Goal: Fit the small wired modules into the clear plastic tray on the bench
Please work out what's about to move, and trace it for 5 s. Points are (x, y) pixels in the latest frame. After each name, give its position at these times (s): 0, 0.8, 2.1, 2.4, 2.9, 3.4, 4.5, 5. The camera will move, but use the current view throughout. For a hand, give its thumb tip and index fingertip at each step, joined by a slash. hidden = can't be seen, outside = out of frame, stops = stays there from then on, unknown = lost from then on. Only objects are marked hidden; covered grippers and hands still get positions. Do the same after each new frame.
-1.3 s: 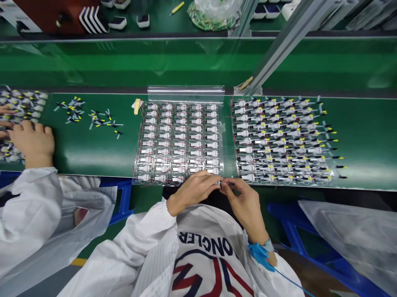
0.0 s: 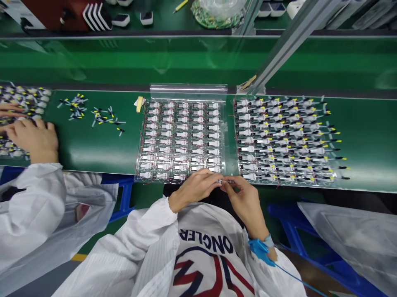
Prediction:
small black wired module with yellow tip: hidden (116, 135) (214, 174) (236, 174) (233, 171) (222, 167) stops
left hand: (220, 184)/(224, 180) (122, 140)/(123, 134) (220, 177)/(221, 177) (208, 172)/(219, 173) (216, 173)/(216, 171) (218, 174)/(219, 168) stops
right hand: (224, 181)/(220, 180) (226, 186)/(226, 180) (213, 176)/(208, 166) (238, 172)/(239, 168) (236, 172)/(231, 171) (225, 169)/(221, 171) stops

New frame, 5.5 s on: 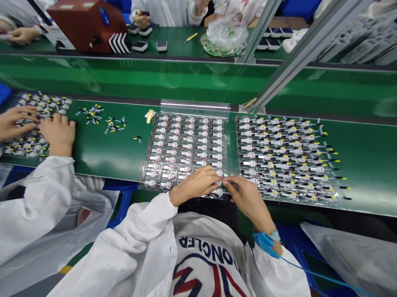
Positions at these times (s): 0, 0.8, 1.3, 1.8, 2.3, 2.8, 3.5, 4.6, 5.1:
small black wired module with yellow tip: hidden hidden hidden hidden (114, 133) (120, 134) (222, 180) (227, 173) (220, 171)
left hand: (222, 186)/(222, 184) (180, 159)/(183, 153) (115, 135)/(115, 130) unknown
right hand: (225, 181)/(222, 184) (230, 186)/(229, 183) (229, 196)/(223, 165) unknown

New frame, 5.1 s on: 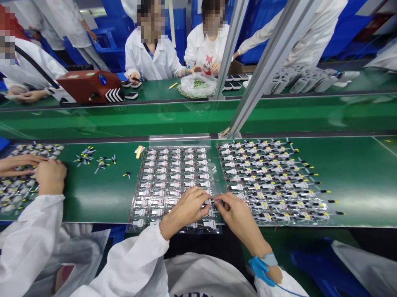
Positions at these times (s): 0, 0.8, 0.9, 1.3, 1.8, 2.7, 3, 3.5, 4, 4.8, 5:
small black wired module with yellow tip: (215, 199) (215, 200) (215, 200) (216, 200) (218, 201) (225, 202) (225, 202) hidden hidden hidden hidden
small black wired module with yellow tip: (127, 174) (127, 174) (127, 174) (127, 174) (127, 174) hidden hidden (195, 209) (228, 196) (222, 194) (224, 195)
left hand: (209, 205)/(212, 201) (210, 205)/(212, 200) (210, 206)/(212, 200) (211, 205)/(212, 201) (212, 207)/(212, 202) (101, 164)/(99, 161) unknown

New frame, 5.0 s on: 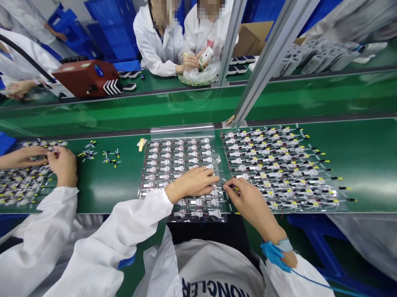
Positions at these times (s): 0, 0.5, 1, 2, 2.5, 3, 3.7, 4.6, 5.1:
small black wired module with yellow tip: (228, 185) (224, 181) (214, 177) (218, 180) (221, 182) (220, 182) (218, 182) (222, 186) (222, 186)
left hand: (214, 187)/(213, 183) (212, 184)/(213, 184) (217, 180)/(214, 180) (213, 187)/(213, 184) (213, 187)/(214, 184) (213, 187)/(214, 184) (215, 187)/(214, 185) (192, 176)/(197, 172) (87, 152)/(91, 157)
right hand: (225, 185)/(224, 189) (225, 181)/(219, 181) (216, 178)/(212, 178) (217, 179)/(214, 180) (222, 182)/(219, 183) (221, 182)/(218, 184) (220, 182)/(217, 183) (231, 184)/(228, 181) (227, 187)/(225, 186)

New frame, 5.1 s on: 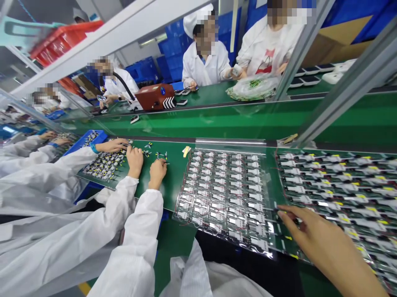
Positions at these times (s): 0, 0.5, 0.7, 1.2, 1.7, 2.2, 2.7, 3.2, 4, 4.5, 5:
small black wired module with yellow tip: hidden hidden (160, 157) (177, 152) (249, 191) (289, 207) (287, 205) (275, 194) (269, 192) (268, 193) (266, 193)
left hand: (150, 148)/(152, 152) (162, 157)/(160, 154) (162, 159)/(162, 159) (176, 152)/(177, 152) (237, 192)/(238, 190) (255, 200)/(264, 203) (255, 194)/(260, 197) (260, 197)/(261, 194) (261, 197)/(263, 194) stops
right hand: (282, 213)/(277, 212) (282, 214)/(277, 212) (282, 214)/(279, 213) (279, 207)/(273, 204) (265, 208)/(261, 191) (299, 207)/(287, 202) (289, 205)/(285, 206) (279, 196)/(271, 195) (271, 195)/(266, 192) (271, 195)/(267, 195) (269, 195)/(264, 195)

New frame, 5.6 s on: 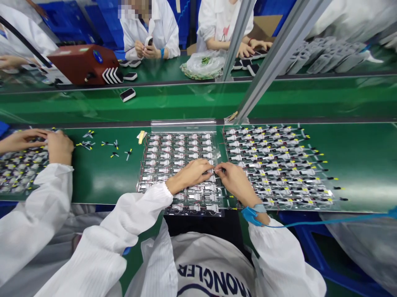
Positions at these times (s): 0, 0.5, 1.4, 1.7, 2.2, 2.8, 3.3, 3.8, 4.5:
small black wired module with yellow tip: (129, 153) (129, 153) (128, 155) (190, 164) (219, 156) (229, 162) (219, 159) (215, 160) (214, 159)
left hand: (212, 174)/(215, 170) (212, 173)/(213, 170) (131, 156)/(132, 155) (186, 165)/(189, 162) (213, 161)/(218, 160) (207, 165)/(210, 164) (211, 165)/(212, 161) stops
right hand: (218, 170)/(214, 171) (216, 170)/(212, 171) (223, 176)/(222, 173) (213, 173)/(210, 160) (234, 163)/(231, 162) (230, 163)/(228, 161) (222, 161)/(218, 161) (217, 162)/(214, 162) (217, 163)/(215, 163)

